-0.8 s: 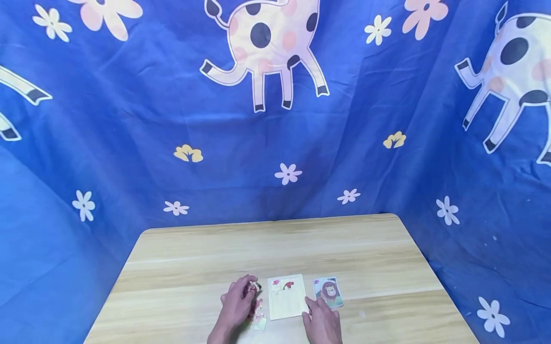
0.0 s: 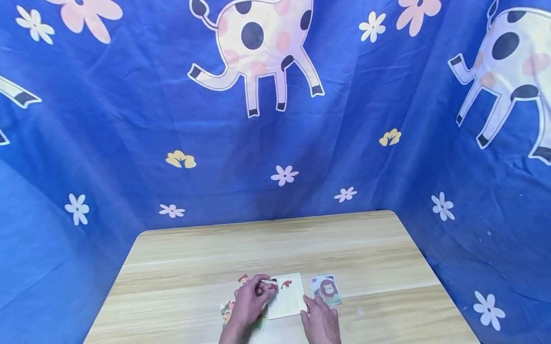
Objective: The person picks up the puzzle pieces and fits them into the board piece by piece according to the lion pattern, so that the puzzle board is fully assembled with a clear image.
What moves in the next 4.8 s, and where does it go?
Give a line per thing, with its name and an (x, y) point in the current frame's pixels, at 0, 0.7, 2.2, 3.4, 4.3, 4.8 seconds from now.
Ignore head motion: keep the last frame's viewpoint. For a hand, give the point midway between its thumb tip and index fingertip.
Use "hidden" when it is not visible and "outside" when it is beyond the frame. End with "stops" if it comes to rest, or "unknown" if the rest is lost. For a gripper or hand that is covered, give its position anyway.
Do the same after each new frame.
dark green and red corner puzzle piece: (270, 284) (286, 285) (293, 281) stops
left hand: (257, 286) (271, 287) (279, 281) (278, 281) (253, 282) (239, 289)

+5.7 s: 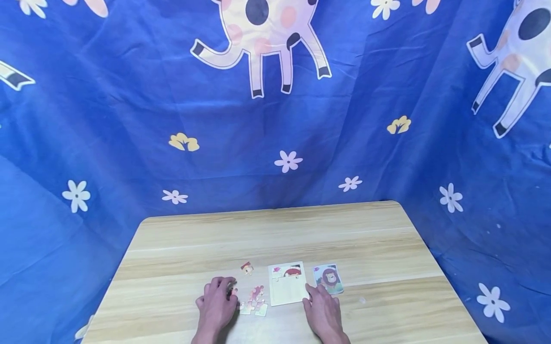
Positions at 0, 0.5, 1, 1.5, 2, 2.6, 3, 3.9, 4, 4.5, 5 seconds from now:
green and orange edge puzzle piece: (233, 291) (230, 294) (231, 294) (238, 287) (261, 287) (282, 284) stops
left hand: (219, 290) (212, 295) (211, 294) (218, 287) (242, 284) (263, 281) (262, 283) (259, 279) (260, 278) (260, 284) (261, 285)

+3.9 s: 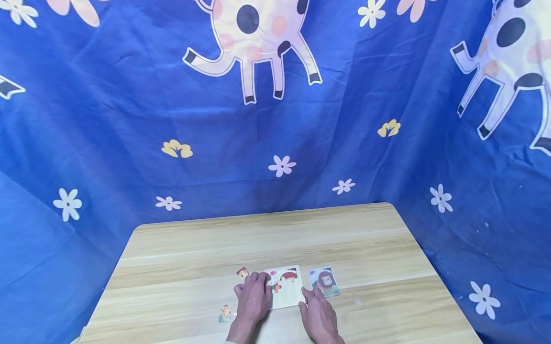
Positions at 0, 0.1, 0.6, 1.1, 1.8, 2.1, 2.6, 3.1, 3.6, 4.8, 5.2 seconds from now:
left hand: (255, 284) (255, 283) (256, 288) (257, 289) (257, 288) (257, 287) (257, 288) (249, 278) (232, 272) (230, 281) (236, 277)

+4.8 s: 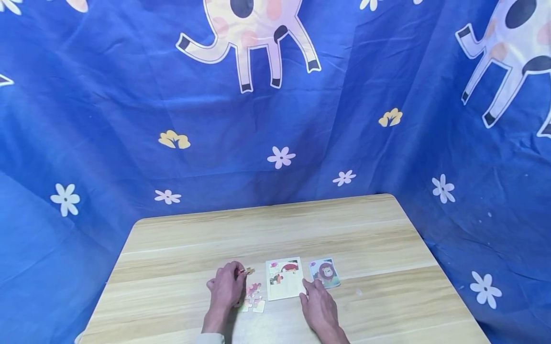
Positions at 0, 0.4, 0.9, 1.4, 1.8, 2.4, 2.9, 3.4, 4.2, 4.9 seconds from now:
lion face puzzle piece: (248, 271) (253, 270) (259, 268) (242, 265) (245, 274) stops
red mane center puzzle piece: (255, 288) (255, 288) (255, 288) (255, 288) (255, 288) (257, 287) (255, 287) (256, 281) (273, 280) (281, 278)
left hand: (230, 274) (236, 269) (245, 270) (226, 267) (230, 273) (240, 290) (239, 288) (240, 281) (255, 280) (264, 277)

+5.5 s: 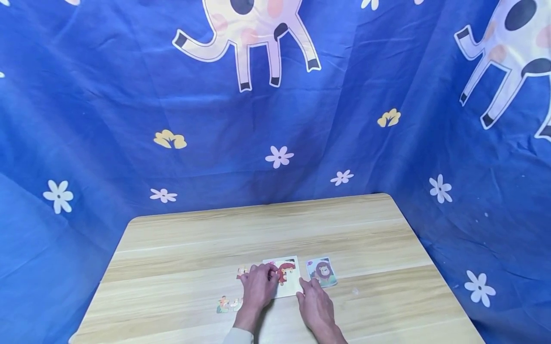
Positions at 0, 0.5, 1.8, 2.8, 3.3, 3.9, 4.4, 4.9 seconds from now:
lion face puzzle piece: (242, 272) (242, 272) hidden (243, 272) (242, 274) (241, 275) (254, 276) (261, 276)
left hand: (263, 274) (264, 275) (245, 275) (230, 272) (230, 273) (226, 274) (234, 275) (242, 275)

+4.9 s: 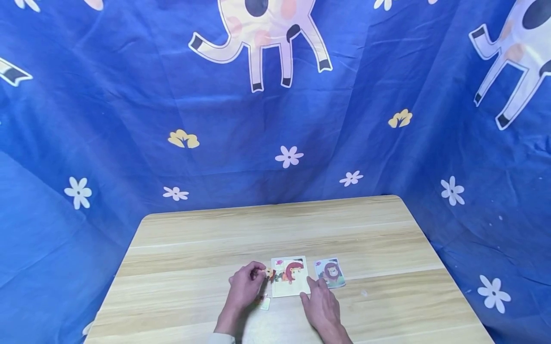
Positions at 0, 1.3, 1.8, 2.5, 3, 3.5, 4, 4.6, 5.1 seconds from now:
lion face puzzle piece: (269, 274) (281, 267) (291, 269) (298, 273) stops
left hand: (251, 273) (263, 268) (272, 269) (279, 275) (284, 273) (282, 275) (271, 275) (266, 281) (256, 283)

